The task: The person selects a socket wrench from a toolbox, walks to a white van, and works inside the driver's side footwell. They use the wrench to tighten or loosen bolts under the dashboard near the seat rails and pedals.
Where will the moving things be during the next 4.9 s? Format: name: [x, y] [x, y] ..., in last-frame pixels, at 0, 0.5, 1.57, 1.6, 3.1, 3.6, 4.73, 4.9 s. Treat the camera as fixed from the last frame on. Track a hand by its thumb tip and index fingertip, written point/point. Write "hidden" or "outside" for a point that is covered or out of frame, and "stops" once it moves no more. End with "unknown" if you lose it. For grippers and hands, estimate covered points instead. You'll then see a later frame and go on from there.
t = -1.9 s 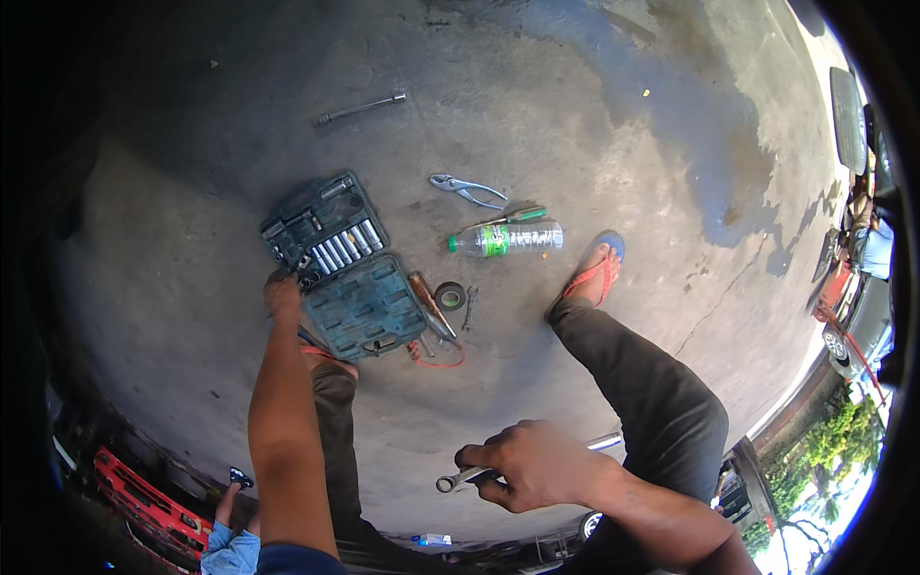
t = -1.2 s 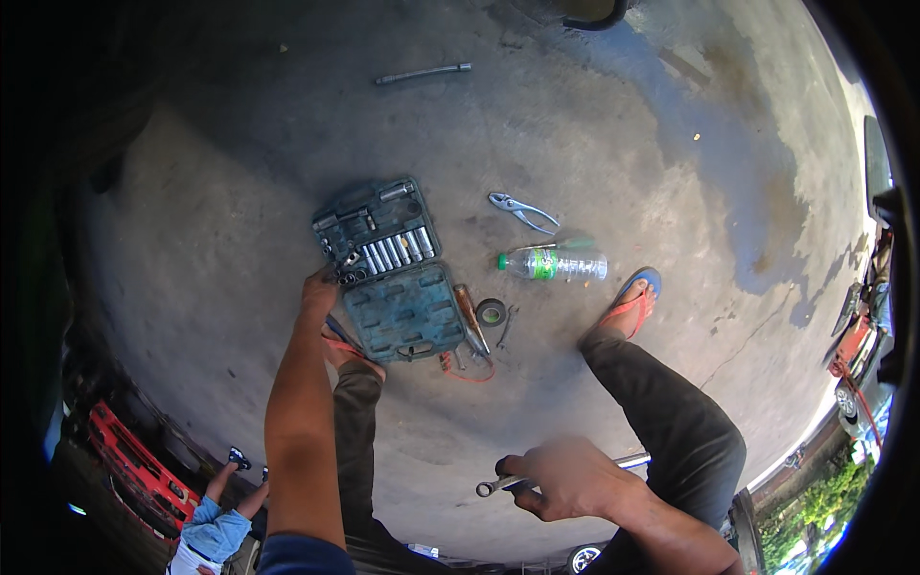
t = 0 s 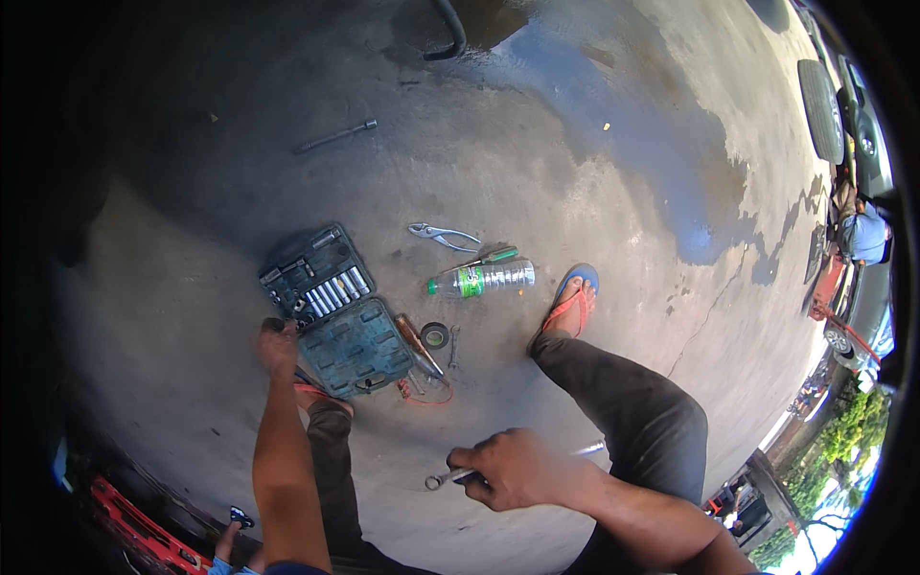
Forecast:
silver combination wrench: [453, 476] [449, 438] hidden hidden hidden hidden hidden hidden
chrome ratchet wrench: [539, 461] [510, 497] hidden hidden hidden hidden hidden hidden
small metal socket: [280, 326] [387, 453] hidden hidden hidden hidden hidden hidden
left hand: [287, 325]/[281, 325] [363, 447]/[392, 451] unknown
right hand: [475, 487]/[468, 470] [457, 479]/[423, 454] unknown

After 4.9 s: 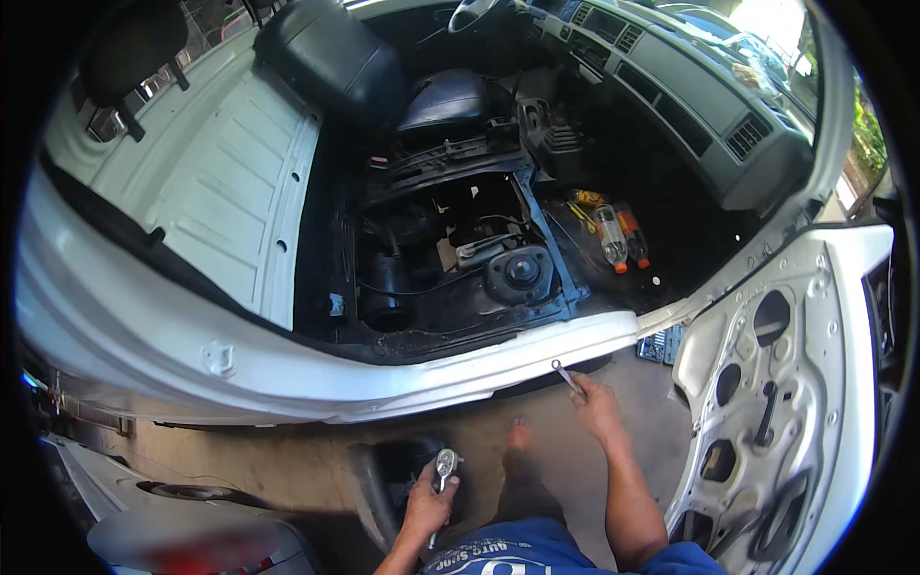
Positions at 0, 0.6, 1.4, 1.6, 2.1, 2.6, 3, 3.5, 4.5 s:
silver combination wrench: [569, 379] [564, 262] [538, 223] stops
chrome ratchet wrench: [438, 493] [417, 325] [402, 251] [395, 239] [397, 232] [390, 227] [390, 231] [389, 238] [378, 228]
left hand: [455, 478]/[442, 460] [421, 310]/[422, 310] [406, 243]/[400, 245] [396, 226]/[394, 231] [390, 218]/[391, 218] [386, 217]/[390, 217] [387, 218]/[389, 220] [390, 226]/[389, 229] [383, 225]/[379, 226]
right hand: [574, 393]/[571, 377] [574, 274]/[568, 258] [547, 227]/[535, 215] stops

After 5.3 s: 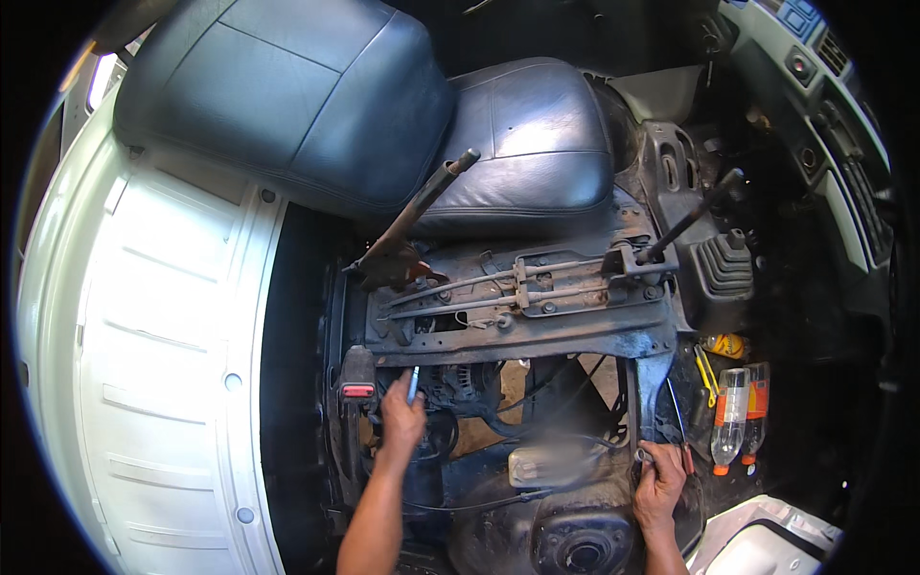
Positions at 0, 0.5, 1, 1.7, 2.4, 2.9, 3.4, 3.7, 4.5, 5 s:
silver combination wrench: [645, 457] [640, 444] [643, 439] [636, 443] [617, 450] [630, 447] [658, 434] [670, 428] stops
chrome ratchet wrench: [413, 385] [395, 373] [409, 367] [412, 366] [408, 368] [408, 366] [412, 380] [413, 382] [407, 382] hidden
left hand: [418, 395]/[406, 371] [402, 377]/[392, 362] [412, 374]/[405, 363] [450, 365]/[404, 376] [454, 372]/[400, 373] [451, 375]/[398, 372] [414, 399]/[407, 386] [397, 402]/[396, 389] [438, 384]/[396, 378] [451, 383]/[392, 365]
right hand: [652, 464]/[644, 446] [647, 456]/[643, 441] [645, 451]/[641, 437] [645, 456]/[637, 442] [626, 461]/[624, 448] [647, 451]/[643, 439] [674, 432]/[675, 416] [514, 432]/[509, 407] [402, 386]/[382, 393] [406, 385]/[387, 391]

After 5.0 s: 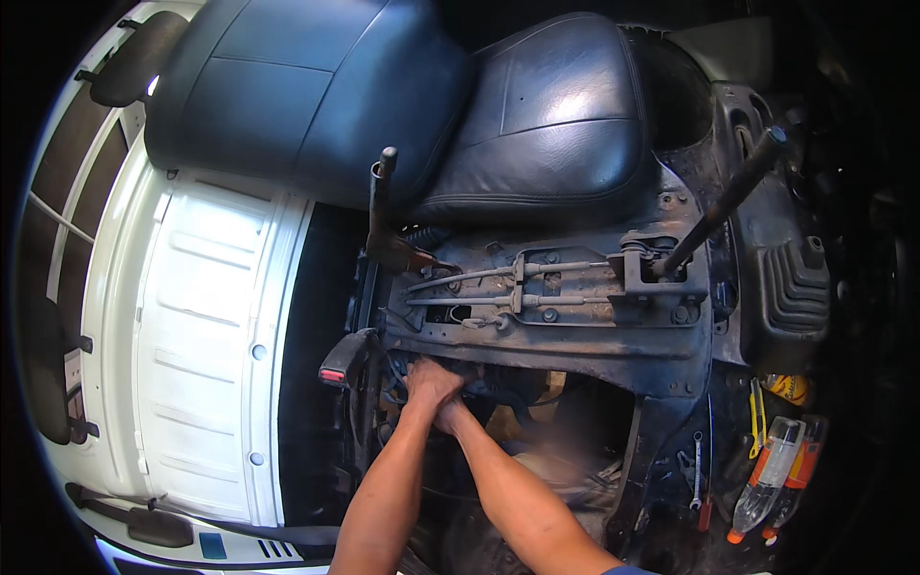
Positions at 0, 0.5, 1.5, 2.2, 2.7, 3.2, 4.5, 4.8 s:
chrome ratchet wrench: hidden hidden [451, 365] [476, 360] [494, 357] [441, 347] [514, 359] [518, 355]
left hand: [475, 372]/[424, 345] [477, 372]/[426, 353] [471, 365]/[447, 370] [426, 351]/[428, 345] [498, 369]/[492, 355] [432, 364]/[437, 340] [527, 362]/[517, 359] [514, 359]/[523, 353]
right hand: [430, 367]/[413, 370] [431, 368]/[415, 369] [449, 387]/[440, 384] [669, 418]/[691, 388] [684, 399]/[711, 371] [681, 400]/[709, 373] [658, 411]/[691, 384] [624, 418]/[648, 389]

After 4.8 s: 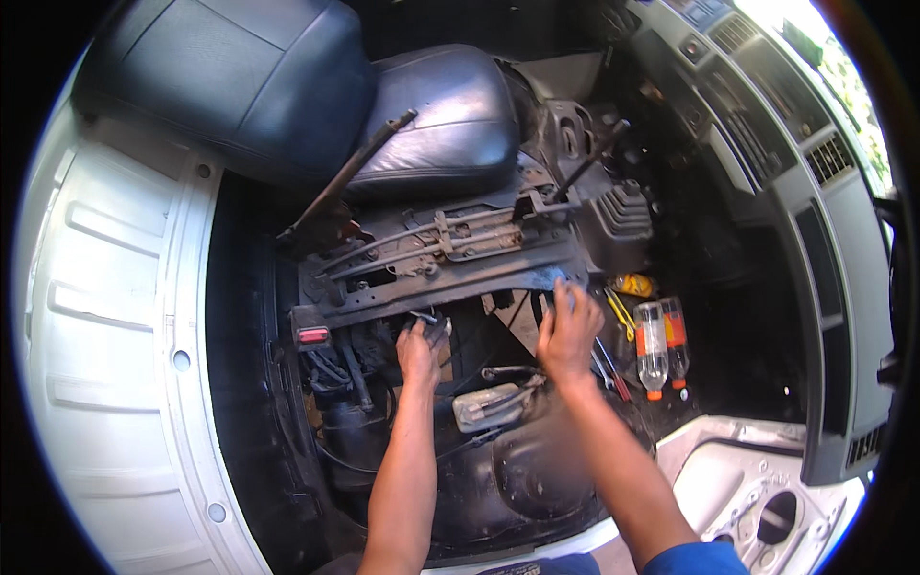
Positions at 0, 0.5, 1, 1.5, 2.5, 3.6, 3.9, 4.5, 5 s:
chrome ratchet wrench: [423, 316] [428, 317] [401, 340] [396, 343] [387, 349] [402, 340] [406, 337] [415, 333] [423, 330]
left hand: [421, 319]/[425, 315] [363, 335]/[360, 325] [356, 314]/[343, 305] [361, 308]/[355, 304] [352, 313]/[339, 308] [351, 307]/[340, 299] [352, 303]/[339, 295] [352, 297]/[334, 292] [358, 303]/[349, 300]
right hand: [543, 315]/[554, 284] [426, 314]/[422, 315] [412, 348]/[416, 346] [439, 305]/[439, 302] [399, 352]/[407, 348] [434, 296]/[439, 286] [405, 345]/[412, 333] [437, 295]/[441, 284] [425, 330]/[427, 326]

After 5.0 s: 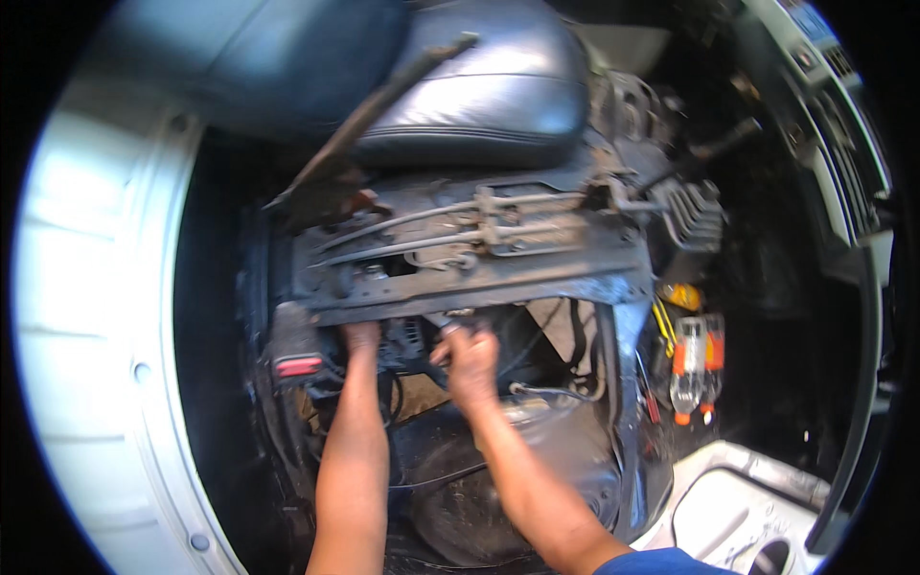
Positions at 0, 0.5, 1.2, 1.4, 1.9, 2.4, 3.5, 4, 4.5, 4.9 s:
chrome ratchet wrench: [443, 323] [385, 345] [362, 347] [448, 318] [375, 346] [395, 342] [448, 319] [363, 350] [369, 348] [374, 347]
left hand: [367, 283]/[357, 278] [369, 328]/[362, 319] [302, 389]/[283, 367] [305, 388]/[285, 365] [303, 388]/[285, 366] stops
right hand: [447, 328]/[449, 321] [394, 372]/[406, 359] [361, 372]/[378, 360] [451, 320]/[454, 320] [379, 370]/[393, 358] [399, 354]/[411, 352] [460, 307]/[456, 299] [362, 376]/[372, 366] [482, 265]/[473, 257] [386, 367]/[377, 360]

